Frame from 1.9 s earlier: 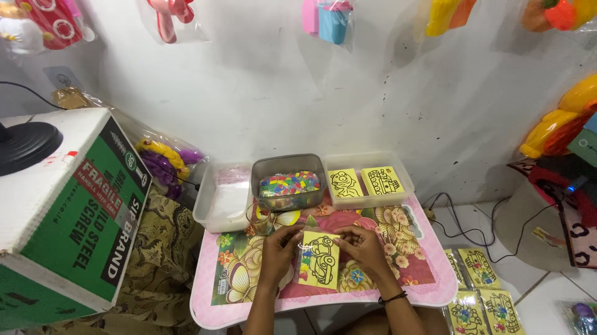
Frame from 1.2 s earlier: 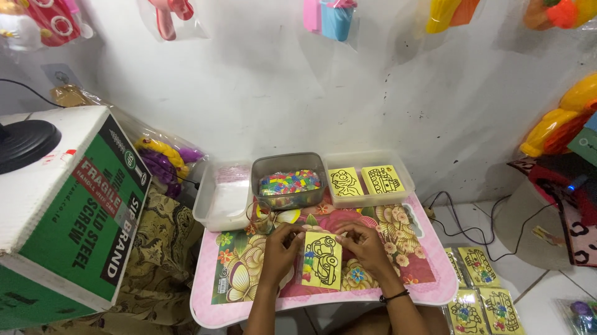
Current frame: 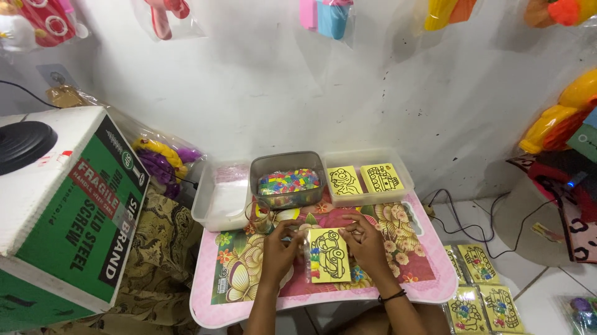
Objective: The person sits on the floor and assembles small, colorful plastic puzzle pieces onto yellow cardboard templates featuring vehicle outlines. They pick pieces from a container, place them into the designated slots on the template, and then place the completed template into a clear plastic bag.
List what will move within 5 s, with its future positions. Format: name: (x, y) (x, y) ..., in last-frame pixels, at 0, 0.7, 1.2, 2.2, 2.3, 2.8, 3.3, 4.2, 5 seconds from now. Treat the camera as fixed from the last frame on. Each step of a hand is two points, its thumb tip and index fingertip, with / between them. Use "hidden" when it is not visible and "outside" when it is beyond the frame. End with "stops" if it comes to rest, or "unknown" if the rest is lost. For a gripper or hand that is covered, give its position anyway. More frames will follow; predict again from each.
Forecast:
bagged yellow car template: (328, 255) (331, 256) (327, 260) (325, 259) (327, 258) (326, 257) (333, 248) (342, 244) (501, 269)
left hand: (303, 234)/(301, 225) (319, 252)/(317, 244) (319, 251)/(317, 245) (309, 240)/(305, 233) (309, 240)/(306, 230) (307, 239)/(304, 230) (303, 237)/(303, 231) (305, 240)/(302, 224) (297, 242)/(297, 233)
right hand: (341, 232)/(342, 218) (338, 232)/(340, 222) (328, 246)/(328, 230) (338, 242)/(337, 227) (338, 240)/(339, 224) (339, 242)/(338, 234) (346, 234)/(344, 230) (357, 231)/(354, 225) (528, 261)/(524, 253)

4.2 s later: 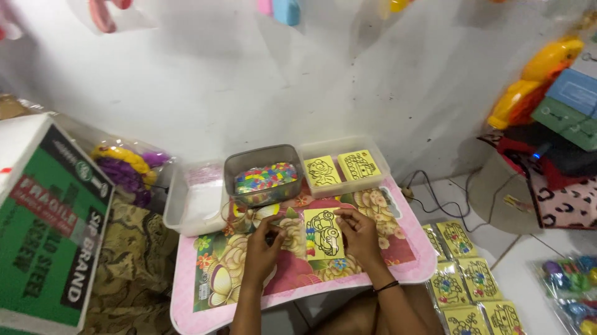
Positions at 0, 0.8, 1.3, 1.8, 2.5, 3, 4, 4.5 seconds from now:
bagged yellow car template: (324, 234) (476, 240) (428, 238) (423, 238) (419, 239) (426, 241) (425, 239) (443, 243)
left hand: (286, 234)/(282, 218) (279, 237)/(278, 228) (266, 247)/(266, 241) (264, 249)/(262, 244) (266, 249)/(264, 244) (265, 248)/(263, 244) (271, 245)/(271, 240) (284, 241)/(284, 236)
right hand: (338, 219)/(334, 214) (498, 230)/(495, 223) (446, 223)/(441, 216) (421, 231)/(425, 219) (423, 241)/(425, 225) (451, 240)/(445, 229) (427, 252)/(426, 230) (437, 195)/(439, 184)

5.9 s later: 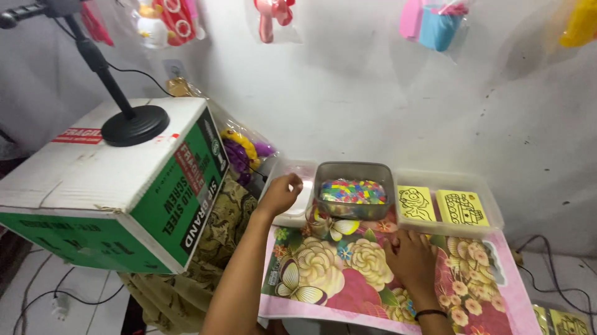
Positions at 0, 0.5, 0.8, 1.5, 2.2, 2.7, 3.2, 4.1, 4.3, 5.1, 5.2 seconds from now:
clear plastic bag: hidden (293, 192) (297, 194) (387, 232) (378, 264) (381, 266) (381, 258) (377, 254) (377, 250) (380, 257) (380, 255)
left hand: (301, 185)/(300, 183) (295, 207)/(295, 205) (290, 194)/(294, 197) (377, 245)/(381, 240) (377, 248)/(372, 235) (377, 258)/(372, 265) (375, 252)/(374, 255) (371, 253)/(367, 257) stops
right hand: (386, 242)/(398, 245) (385, 244)/(397, 246) (386, 245)/(398, 248) (436, 241)/(406, 243) (402, 246)/(400, 246) (406, 245)/(404, 244) (414, 244)/(409, 248) (448, 233)/(440, 228) (463, 204)/(459, 202) (424, 215)/(444, 209) (425, 207)/(443, 205)

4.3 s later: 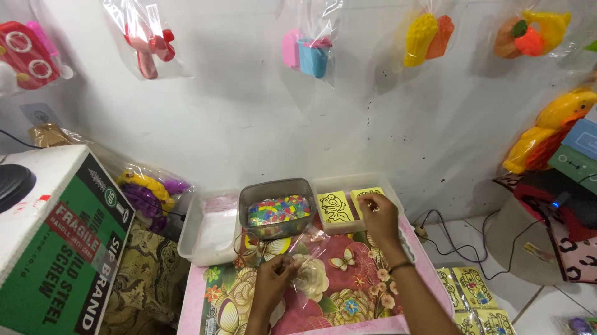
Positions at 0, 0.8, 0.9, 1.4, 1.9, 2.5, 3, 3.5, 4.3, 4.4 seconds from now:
clear plastic bag: (306, 262) (309, 267) (309, 265) (308, 265) (306, 264) (306, 273) (301, 290) (302, 289) (306, 276) (307, 275)
yellow fish template: (334, 207) (334, 204) (334, 202) (338, 200) (340, 185) (353, 243) (349, 252) (335, 267) (331, 259) (329, 260)
left hand: (298, 263)/(296, 270) (301, 264)/(298, 272) (301, 264)/(298, 271) (300, 263)/(299, 269) (298, 263)/(297, 270) (304, 271)/(301, 275) (307, 274)/(304, 274) (307, 277)/(307, 275) (299, 269)/(301, 265) (301, 272)/(301, 266)
right hand: (363, 199)/(361, 198) (339, 215)/(354, 206) (338, 209)/(352, 203) (346, 200)/(350, 200) (351, 192)/(350, 194) (362, 240)/(367, 223) (357, 244)/(367, 227) (344, 254)/(346, 235) (349, 254)/(349, 247) (349, 254)/(346, 245)

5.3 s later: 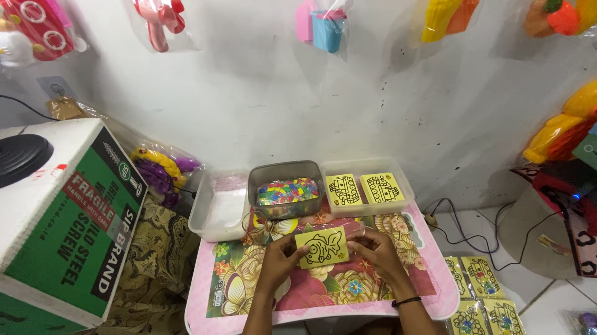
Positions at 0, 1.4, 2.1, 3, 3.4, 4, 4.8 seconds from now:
yellow fish template: (322, 248) (311, 244) (311, 247) (309, 244) (311, 244) (313, 247) (315, 249)
small packet of colorful pieces: hidden hidden (274, 191) (325, 185) (368, 229) (331, 237) (324, 240)
left hand: (308, 247)/(303, 251) (299, 237)/(301, 234) (299, 237)/(300, 235) (298, 237)/(300, 234) (299, 236)/(301, 235) (302, 239)/(305, 237) (305, 241)/(307, 236)
right hand: (351, 245)/(349, 241) (381, 197)/(375, 203) (286, 203)/(285, 201) (333, 189)/(333, 189) (380, 232)/(378, 227) (342, 236)/(352, 228) (334, 238)/(340, 238)

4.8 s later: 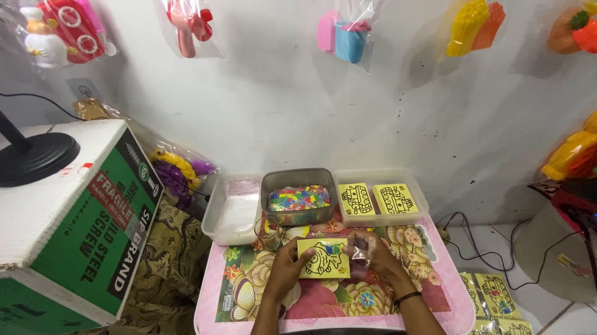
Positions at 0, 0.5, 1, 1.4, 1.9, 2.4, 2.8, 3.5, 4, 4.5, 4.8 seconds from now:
clear plastic bag: (331, 258) (330, 257) (334, 259) (334, 260) (336, 264) (333, 261) (322, 252) (320, 251) (317, 262) (321, 261) (324, 255)
small packet of colorful pieces: (333, 249) (331, 253) (325, 252) (321, 250) (320, 249) (317, 246) (306, 239) (305, 238) (307, 239) stops
left hand: (314, 249)/(316, 245) (312, 248)/(315, 245) (316, 251)/(318, 244) (317, 252)/(318, 246) (318, 255)/(319, 249) (312, 247)/(317, 248) (302, 242)/(308, 241) (300, 240)/(305, 242) (302, 252)/(309, 245) (305, 248)/(309, 243) (307, 243)/(309, 249)
right hand: (343, 248)/(349, 249) (341, 254)/(347, 249) (332, 253)/(341, 250) (334, 251)/(340, 253) (335, 252)/(338, 252) (343, 246)/(344, 250) (372, 231)/(363, 236) (389, 223)/(389, 222) (279, 235)/(271, 226) (274, 234)/(273, 230) (302, 225)/(303, 218)

